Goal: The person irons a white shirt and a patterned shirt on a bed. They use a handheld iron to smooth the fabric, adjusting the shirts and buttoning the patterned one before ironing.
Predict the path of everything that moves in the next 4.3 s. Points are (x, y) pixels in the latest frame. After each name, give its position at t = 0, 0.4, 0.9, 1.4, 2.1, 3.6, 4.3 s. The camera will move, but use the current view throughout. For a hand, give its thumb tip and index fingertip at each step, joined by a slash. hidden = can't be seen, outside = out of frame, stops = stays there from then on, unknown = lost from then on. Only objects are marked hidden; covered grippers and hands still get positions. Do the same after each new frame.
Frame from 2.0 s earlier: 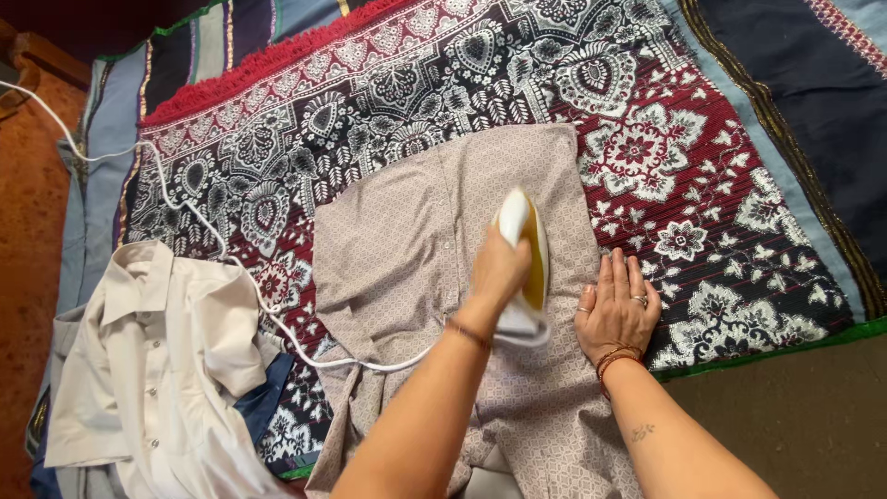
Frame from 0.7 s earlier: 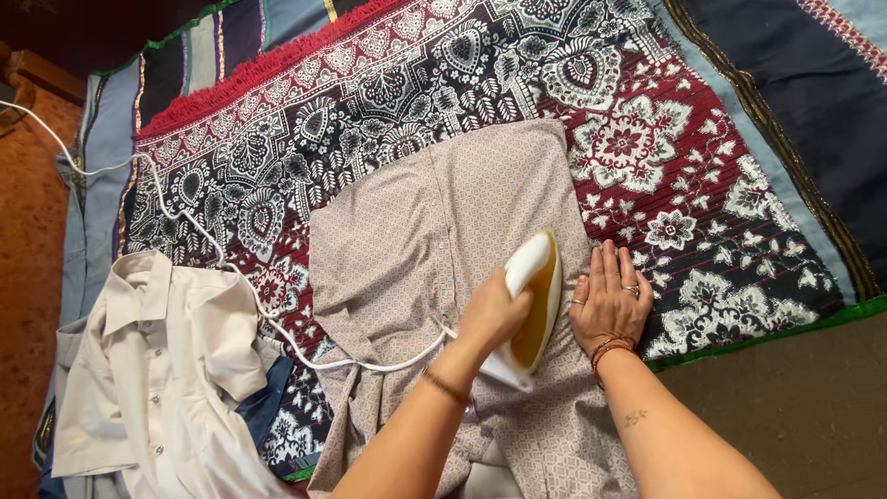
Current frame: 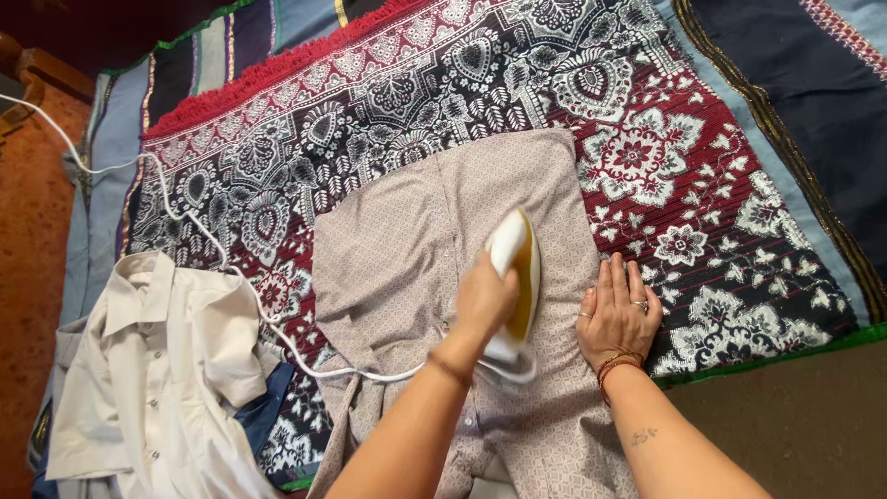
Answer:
white and yellow iron: (510, 288) (511, 262) (514, 198) (464, 336) (418, 252) (348, 291) (279, 257)
left hand: (507, 272)/(487, 260) (507, 246)/(490, 230) (513, 187)/(496, 175) (457, 329)/(439, 315) (412, 241)/(398, 233) (335, 278)/(323, 278) (253, 259)/(246, 265)
right hand: (593, 291)/(606, 260) (596, 293)/(610, 261) (600, 291)/(614, 259) (558, 285)/(574, 254) (504, 295)/(520, 259) (491, 286)/(510, 249) (496, 285)/(515, 248)

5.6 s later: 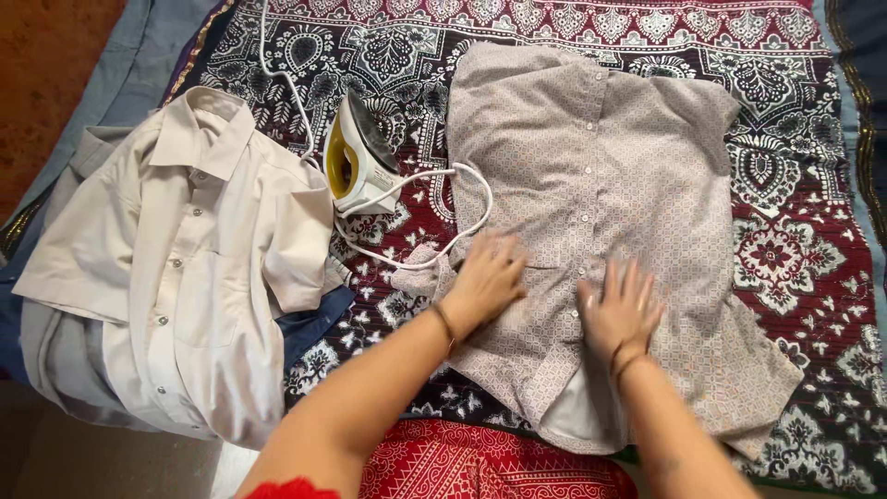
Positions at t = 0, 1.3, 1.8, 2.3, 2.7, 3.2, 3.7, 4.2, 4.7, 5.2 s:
white and yellow iron: (358, 159) (323, 73) (534, 274) (546, 284) (578, 242) (541, 268) (504, 289) (495, 233) (530, 197) (543, 319)
beige patterned button-up shirt: (589, 238) (604, 262) stops
left hand: (523, 283)/(525, 235) (311, 71)/(278, 21) (532, 241)/(520, 216) (541, 252)/(531, 233) (575, 216)/(562, 200) (530, 241)/(516, 223) (491, 266)/(476, 242) (482, 202)/(473, 195) (521, 170)/(512, 159) (535, 294)/(524, 262)
right hand: (588, 278)/(621, 254) (607, 335)/(637, 312) (604, 336)/(636, 313) (602, 338)/(635, 316) (601, 339)/(633, 316) (602, 337)/(632, 314) (599, 337)/(630, 314) (600, 338)/(631, 315) (599, 343)/(633, 318) (615, 338)/(642, 319)

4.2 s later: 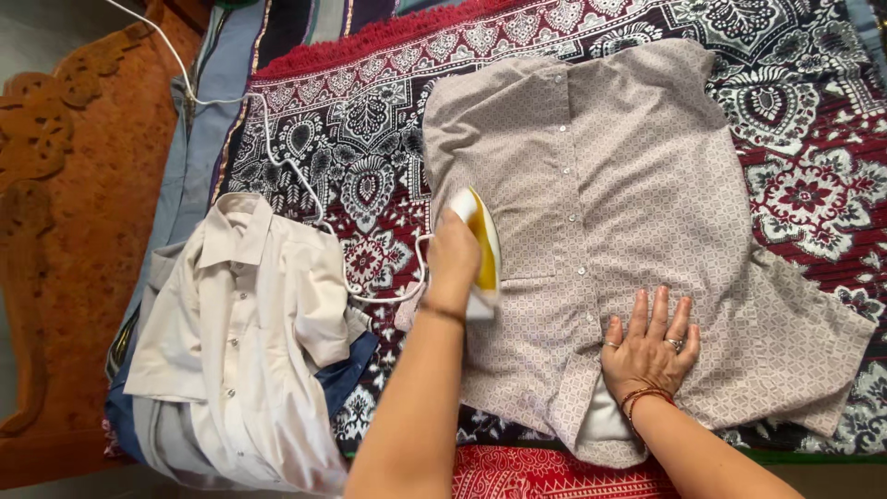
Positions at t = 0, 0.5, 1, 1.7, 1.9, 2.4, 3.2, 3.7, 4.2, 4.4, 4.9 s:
white and yellow iron: (474, 249) (498, 204) (532, 319) (639, 232) (658, 285) (615, 312) (525, 340) (526, 228) (496, 207) (500, 247) (522, 202)
left hand: (457, 223)/(449, 219) (484, 181)/(475, 173) (526, 298)/(508, 269) (634, 197)/(622, 184) (653, 252)/(639, 232) (610, 280)/(606, 252) (517, 318)/(497, 296) (516, 213)/(499, 193) (478, 183)/(468, 176) (485, 221)/(474, 206) (508, 175)/(499, 172)
right hand: (615, 323)/(644, 289) (614, 328)/(644, 292) (634, 318)/(661, 289) (677, 324)/(711, 292) (687, 326)/(714, 295) (679, 324)/(705, 294) (670, 324)/(707, 295) (672, 325)/(708, 295) (662, 332)/(696, 300) stops

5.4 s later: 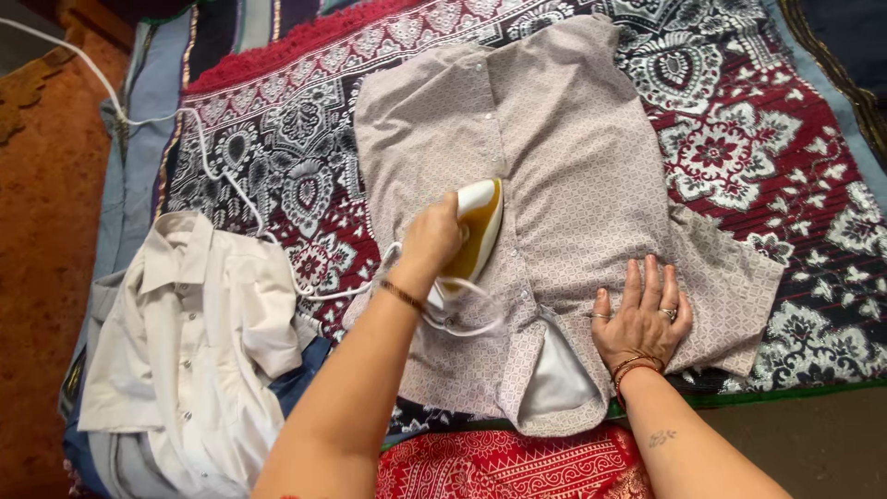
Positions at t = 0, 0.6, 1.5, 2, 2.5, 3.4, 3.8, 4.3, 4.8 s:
white and yellow iron: (467, 240) (447, 272) (510, 291) (448, 285) (455, 272) (495, 269) (557, 179) (582, 211) (522, 236)
left hand: (460, 222)/(453, 202) (446, 259)/(444, 228) (500, 287)/(508, 257) (440, 271)/(424, 246) (439, 251)/(421, 229) (483, 256)/(465, 232) (541, 155)/(533, 142) (577, 187)/(566, 170) (500, 228)/(483, 213)

